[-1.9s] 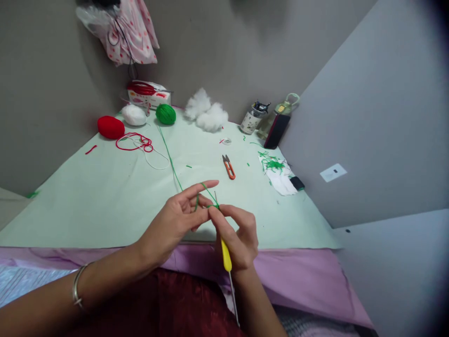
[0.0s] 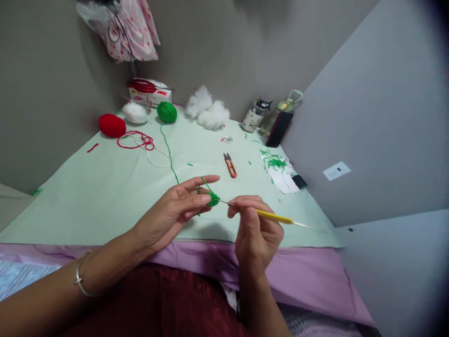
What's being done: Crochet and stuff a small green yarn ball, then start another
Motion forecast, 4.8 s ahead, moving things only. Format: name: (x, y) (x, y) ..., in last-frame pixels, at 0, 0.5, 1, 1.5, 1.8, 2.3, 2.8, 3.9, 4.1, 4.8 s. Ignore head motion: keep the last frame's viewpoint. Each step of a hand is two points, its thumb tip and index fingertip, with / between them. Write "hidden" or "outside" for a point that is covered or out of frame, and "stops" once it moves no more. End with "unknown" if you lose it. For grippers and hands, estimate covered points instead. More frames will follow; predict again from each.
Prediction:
yellow-handled crochet hook: (271, 216) (270, 221) (259, 236) (266, 207) (261, 243) (258, 223) (258, 216) (269, 216) (245, 244) (236, 239)
small green crochet piece: (212, 199) (212, 203) (217, 205) (217, 208) (211, 207) (219, 208) (219, 209) (210, 206) (209, 209) (210, 200)
left hand: (216, 197)/(219, 180) (220, 201)/(224, 188) (222, 201)/(221, 179) (219, 202)/(219, 178) (219, 208)/(217, 178) (224, 207)/(225, 182) (223, 203)/(225, 183) (214, 207)/(221, 191) (216, 210)/(220, 188) (221, 201)/(220, 182)
right hand: (245, 206)/(233, 205) (239, 208)/(230, 203) (233, 212)/(223, 205) (250, 203)/(237, 205) (227, 222)/(218, 213) (231, 209)/(221, 205) (236, 204)/(227, 204) (242, 211)/(227, 208) (223, 223)/(214, 212) (219, 212)/(213, 203)

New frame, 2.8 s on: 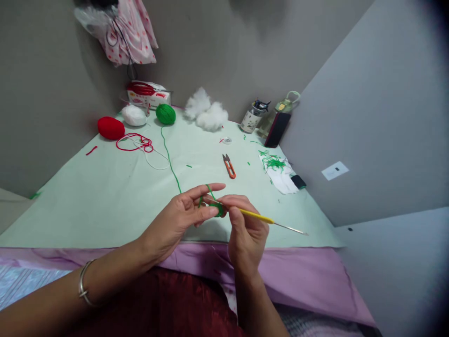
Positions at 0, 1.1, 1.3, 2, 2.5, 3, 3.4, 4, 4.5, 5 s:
yellow-handled crochet hook: (256, 216) (267, 217) (244, 244) (234, 240) (257, 211) (259, 206) (269, 214) (259, 216) (262, 211) (262, 203)
small green crochet piece: (217, 210) (209, 207) (208, 210) (209, 200) (215, 208) stops
left hand: (221, 203)/(224, 184) (213, 208)/(220, 192) (214, 210)/(218, 189) (219, 201)/(219, 182) (219, 205)/(224, 187) (218, 210)/(224, 188) (214, 209)/(221, 190) (220, 206)/(223, 186) (218, 203)/(221, 185) (216, 206)/(221, 189)
right hand: (235, 205)/(226, 205) (241, 212)/(226, 208) (222, 223)/(212, 213) (218, 213)/(211, 204) (232, 203)/(223, 203) (241, 201)/(232, 203) (243, 210)/(230, 207) (237, 205)/(226, 204) (240, 203)/(229, 204) (248, 200)/(234, 204)

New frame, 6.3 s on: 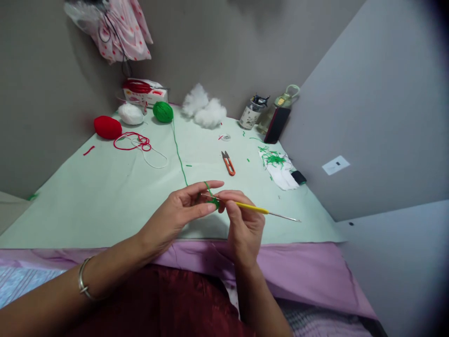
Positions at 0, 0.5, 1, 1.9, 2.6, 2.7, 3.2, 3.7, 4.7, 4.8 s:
yellow-handled crochet hook: (251, 208) (263, 207) (267, 214) (257, 203) (235, 247) (265, 224) (242, 236) (255, 198) (253, 217) (232, 242)
right hand: (231, 199)/(221, 199) (240, 204)/(227, 203) (241, 205)/(231, 203) (233, 198)/(225, 198) (220, 215)/(212, 207) (234, 210)/(224, 204) (222, 211)/(215, 203) (240, 196)/(228, 199) (223, 207)/(215, 201) (219, 212)/(212, 203)

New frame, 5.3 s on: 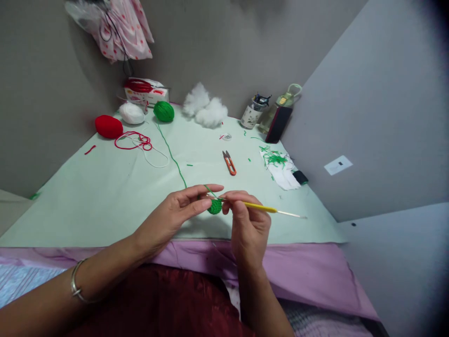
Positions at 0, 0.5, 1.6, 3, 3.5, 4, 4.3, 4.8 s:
yellow-handled crochet hook: (258, 207) (254, 239) (252, 213) (246, 238) (259, 202) (234, 249) (259, 212) (262, 209)
left hand: (215, 201)/(224, 188) (211, 206)/(216, 182) (218, 205)/(222, 187) (218, 200)/(224, 188) (217, 206)/(221, 187) (219, 207)/(221, 188) (221, 207)/(223, 188) (218, 202)/(221, 187)
right hand: (233, 199)/(226, 199) (223, 218)/(211, 209) (232, 203)/(221, 203) (225, 212)/(219, 203) (244, 199)/(232, 200) (221, 215)/(213, 207) (236, 204)/(225, 202) (238, 202)/(228, 202)

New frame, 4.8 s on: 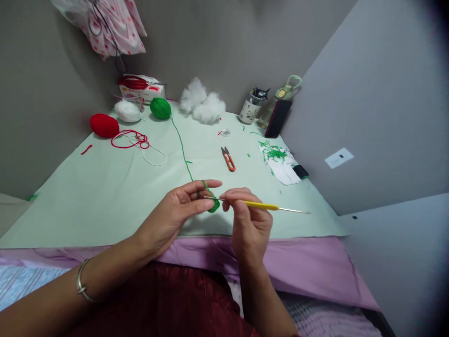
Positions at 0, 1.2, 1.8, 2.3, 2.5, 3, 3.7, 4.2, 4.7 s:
yellow-handled crochet hook: (260, 205) (266, 208) (272, 165) (279, 160) (313, 200) (317, 204) (282, 192) (279, 189) (281, 234)
small green crochet piece: (213, 205) (226, 191) (242, 170) (238, 172) (236, 191) (205, 201) stops
left hand: (216, 198)/(219, 183) (232, 188)/(232, 171) (245, 165)/(247, 159) (240, 171)/(243, 159) (240, 190)/(243, 171) (208, 198)/(210, 161) (203, 196)/(210, 167) (204, 200)/(208, 174) (210, 200)/(211, 178)
right hand: (236, 198)/(226, 198) (235, 196)/(228, 187) (259, 164)/(252, 164) (269, 159)/(257, 164) (277, 193)/(262, 189) (271, 195)/(250, 204) (246, 184)/(230, 189) (254, 186)/(234, 192) (239, 215)/(224, 208)

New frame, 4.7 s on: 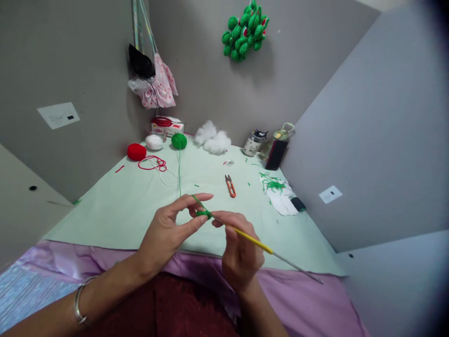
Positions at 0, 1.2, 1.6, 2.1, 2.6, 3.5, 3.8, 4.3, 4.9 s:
yellow-handled crochet hook: (253, 241) (252, 215) (258, 216) (221, 251) (243, 233) (256, 210) (257, 231) (247, 234) (230, 246)
small green crochet piece: (204, 214) (215, 214) (212, 216) (213, 214) (215, 215) (215, 217) stops
left hand: (210, 214)/(212, 199) (217, 210)/(219, 196) (214, 213)/(216, 197) (214, 209)/(215, 196) (218, 213)/(218, 194) (215, 211)/(219, 201) (214, 212)/(216, 200) (216, 211)/(220, 202) (218, 210)/(221, 202)
right hand: (229, 227)/(218, 218) (231, 210)/(224, 210) (241, 213)/(230, 212) (216, 225)/(207, 217) (222, 219)/(215, 212) (242, 208)/(233, 209) (235, 223)/(224, 216) (227, 220)/(219, 213) (221, 224)/(215, 215)

